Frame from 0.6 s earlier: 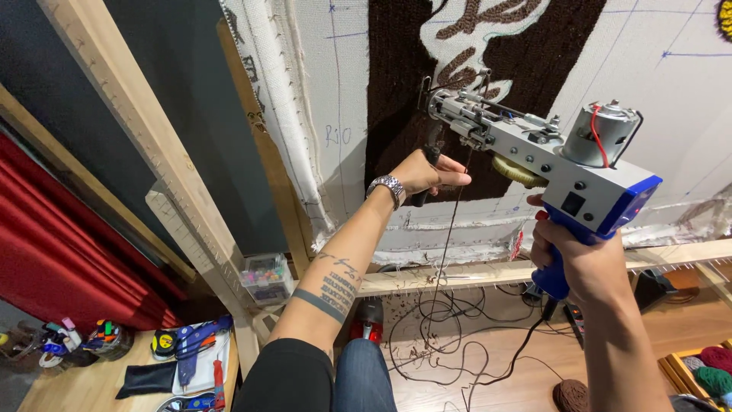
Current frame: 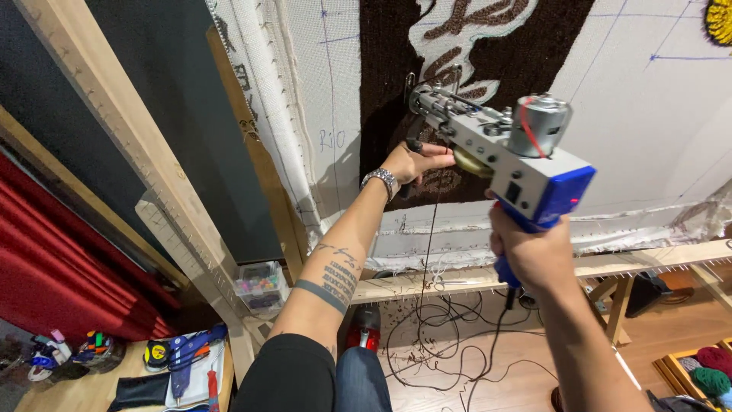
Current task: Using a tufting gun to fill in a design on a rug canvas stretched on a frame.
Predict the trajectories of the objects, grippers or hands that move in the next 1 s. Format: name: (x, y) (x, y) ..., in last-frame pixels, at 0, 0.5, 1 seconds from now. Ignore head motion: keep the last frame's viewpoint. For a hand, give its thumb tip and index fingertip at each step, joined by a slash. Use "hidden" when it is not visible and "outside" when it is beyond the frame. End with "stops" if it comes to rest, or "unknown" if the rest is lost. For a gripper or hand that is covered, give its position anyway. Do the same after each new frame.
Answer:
silver and blue tufting gun: (515, 164) (490, 166) (501, 150)
left hand: (455, 161)/(450, 154) (440, 151)/(433, 142) (446, 140)/(437, 130)
right hand: (494, 212)/(490, 198) (469, 206)/(463, 197) (472, 193)/(469, 184)

